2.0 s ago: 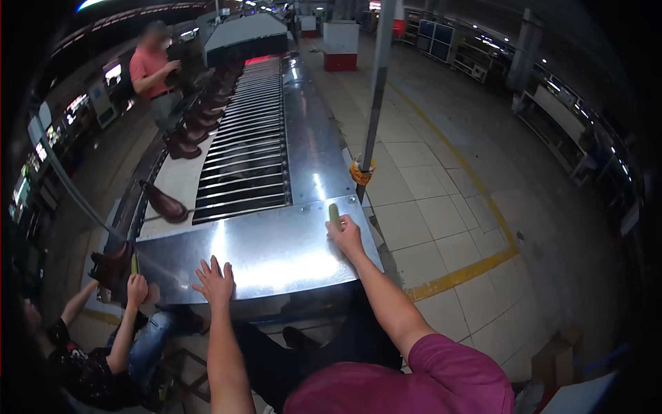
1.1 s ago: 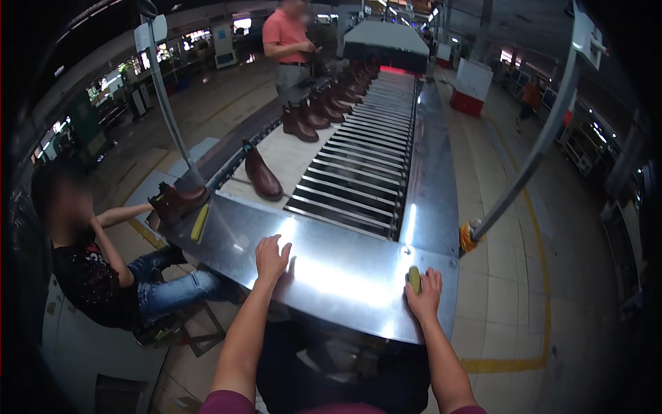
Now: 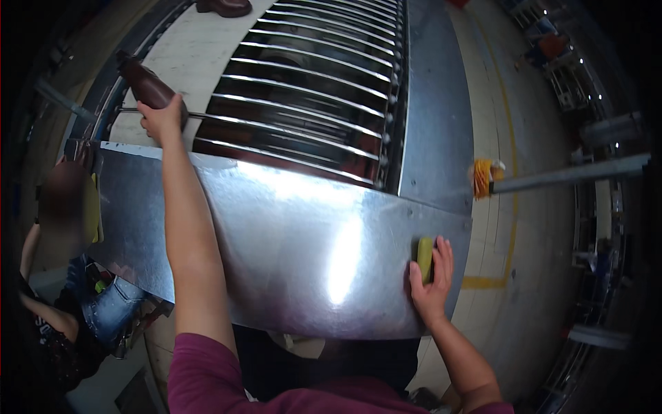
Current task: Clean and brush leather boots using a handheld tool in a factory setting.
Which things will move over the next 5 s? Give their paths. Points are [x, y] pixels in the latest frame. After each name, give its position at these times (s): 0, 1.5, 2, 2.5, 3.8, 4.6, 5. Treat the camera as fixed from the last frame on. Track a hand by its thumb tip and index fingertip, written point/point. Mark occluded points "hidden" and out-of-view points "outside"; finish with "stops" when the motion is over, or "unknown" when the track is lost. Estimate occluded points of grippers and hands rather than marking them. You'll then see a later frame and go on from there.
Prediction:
brown leather ankle boot: [151, 89] [64, 164] [305, 328] [319, 359] [335, 384] [329, 395] [337, 392]
olive-green handheld tool: [424, 260] [424, 260] [424, 260] [424, 260] [424, 260] [424, 260] [439, 257]
left hand: [181, 93]/[140, 100] [39, 202]/[54, 141] [268, 320]/[256, 281] [276, 345]/[270, 323] [274, 354]/[292, 350] [285, 354]/[299, 348] [292, 352]/[289, 326]
right hand: [415, 263]/[431, 246] [409, 255]/[427, 240] [405, 249]/[424, 234] [405, 251]/[424, 235] [404, 247]/[425, 230] [407, 245]/[425, 230] [428, 270]/[435, 247]

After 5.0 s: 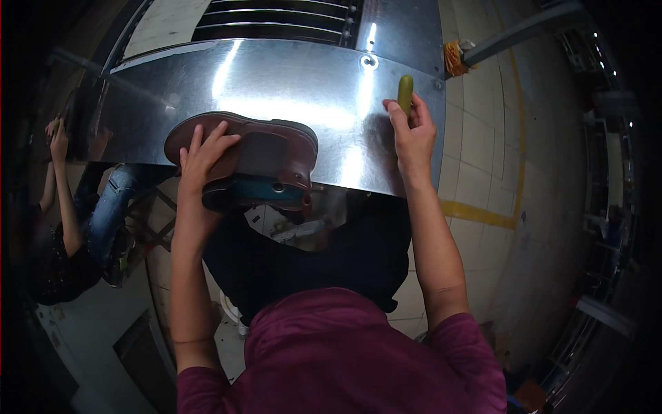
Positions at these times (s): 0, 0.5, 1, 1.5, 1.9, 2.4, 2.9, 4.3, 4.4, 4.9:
brown leather ankle boot: [251, 160] [250, 176] [252, 171] [251, 171] [251, 172] [251, 165] [245, 162] [243, 206] [243, 206] [239, 201]
olive-green handheld tool: [404, 100] [340, 108] [307, 96] [290, 91] [283, 87] [278, 85] [259, 91] [284, 107] [276, 105] [253, 100]
left hand: [246, 188]/[237, 137] [237, 185]/[233, 157] [245, 186]/[242, 157] [246, 186]/[249, 164] [261, 198]/[248, 167] [266, 200]/[252, 168] [276, 198]/[262, 166] [229, 219]/[227, 204] [230, 219]/[228, 204] [235, 214]/[234, 197]
right hand: [391, 105]/[400, 93] [331, 74]/[322, 70] [275, 84]/[277, 75] [253, 89]/[259, 74] [249, 85]/[253, 69] [246, 89]/[252, 72] [230, 101]/[236, 83] [259, 74]/[257, 71] [250, 76]/[250, 72] [227, 80]/[226, 72]

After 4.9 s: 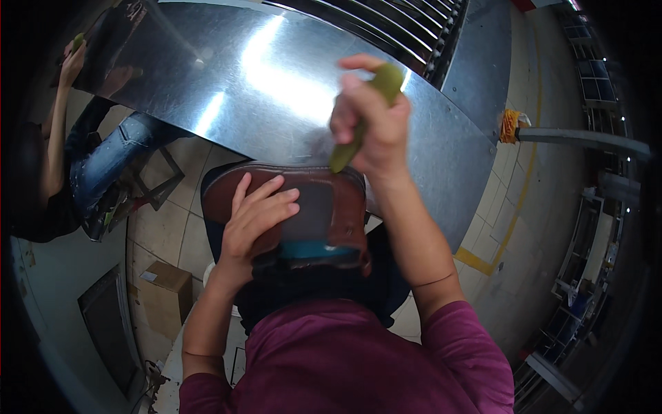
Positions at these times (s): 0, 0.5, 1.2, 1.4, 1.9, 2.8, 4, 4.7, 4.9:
brown leather ankle boot: [295, 212] [316, 186] [323, 187] [329, 183] [330, 180] [280, 202] [261, 180] [296, 164] [294, 165]
olive-green handheld tool: [366, 117] [450, 167] [407, 129] [407, 121] [391, 120] [402, 142] [349, 85] [379, 97] [376, 113]
left hand: [283, 222]/[293, 208] [293, 183]/[309, 184] [307, 195]/[317, 190] [313, 201]/[325, 190] [317, 204]/[327, 172] [293, 255]/[261, 170] [219, 163]/[239, 144] [275, 150]/[275, 134] [272, 148]/[275, 135]
right hand: [349, 80]/[342, 66] [460, 135]/[433, 126] [395, 90]/[379, 93] [390, 86]/[380, 93] [365, 100]/[347, 86] [410, 106]/[386, 111] [336, 47]/[321, 66] [384, 59]/[360, 71] [377, 78]/[355, 87]

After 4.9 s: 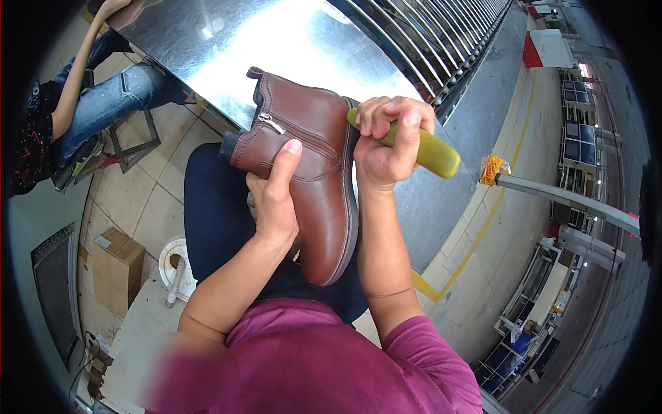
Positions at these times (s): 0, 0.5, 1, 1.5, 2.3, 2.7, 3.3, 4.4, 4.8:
brown leather ankle boot: [306, 164] [317, 161] [322, 157] [322, 155] [316, 160] [316, 156] [317, 158] [313, 160] [308, 162]
olive-green handheld tool: [404, 140] [412, 122] [416, 95] [403, 76] [386, 69] [412, 77] [417, 91] [416, 100] [396, 67]
left hand: [292, 142]/[293, 129] [315, 172]/[310, 131] [324, 186]/[316, 139] [323, 183]/[319, 141] [308, 178]/[311, 133] [305, 174]/[309, 127] [311, 176]/[311, 125] [307, 178]/[312, 127] [289, 164]/[307, 130]
right hand: [417, 112]/[392, 112] [410, 84]/[407, 87] [409, 61]/[408, 69] [377, 52]/[382, 63] [343, 61]/[357, 69] [403, 51]/[400, 58] [400, 66]/[399, 74] [418, 68]/[409, 87] [365, 45]/[375, 54]

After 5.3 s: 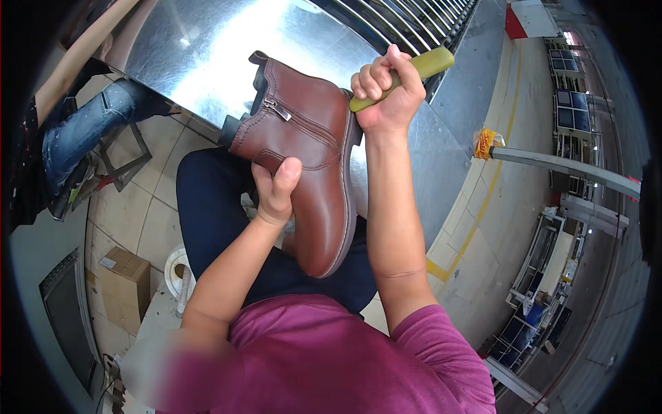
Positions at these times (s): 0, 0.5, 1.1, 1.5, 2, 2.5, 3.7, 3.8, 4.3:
olive-green handheld tool: [401, 79] [403, 75] [390, 59] [394, 61] [391, 58] [397, 65] [432, 209] stops
left hand: [292, 164]/[286, 123] [296, 168]/[294, 124] [302, 172]/[295, 133] [304, 174]/[294, 133] [310, 174]/[298, 134] [315, 174]/[298, 134] [275, 127]/[296, 112] [276, 126]/[297, 110] [279, 131]/[300, 112]
right hand: [396, 47]/[397, 71] [393, 43]/[395, 58] [366, 34]/[374, 49] [376, 32]/[382, 52] [367, 34]/[372, 51] [360, 49]/[366, 60] [447, 195]/[440, 190] stops

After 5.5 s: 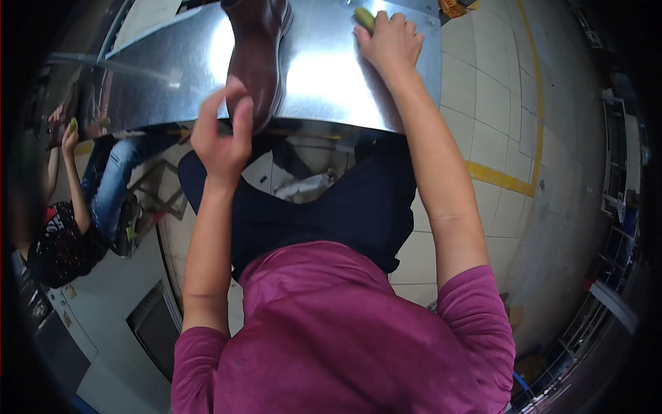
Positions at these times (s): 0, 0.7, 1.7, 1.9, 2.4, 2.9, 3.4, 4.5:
brown leather ankle boot: [257, 57] [257, 57] [257, 57] [257, 57] [257, 57] [257, 57] [251, 69] [233, 162]
olive-green handheld tool: [379, 31] [379, 38] [379, 38] [379, 38] [379, 38] [379, 38] [379, 38] [301, 50]
left hand: [250, 102]/[242, 88] [293, 213]/[293, 216] [299, 193]/[298, 193] [302, 190]/[297, 190] [303, 194]/[308, 183] [245, 57]/[231, 37] [264, 105]/[246, 75] [245, 198]/[208, 164]
right hand: [362, 33]/[381, 23] [304, 208]/[309, 210] [313, 189]/[315, 187] [314, 189]/[317, 186] [313, 170]/[314, 169] [372, 47]/[381, 28] [368, 48]/[383, 34] [284, 35]/[279, 48]

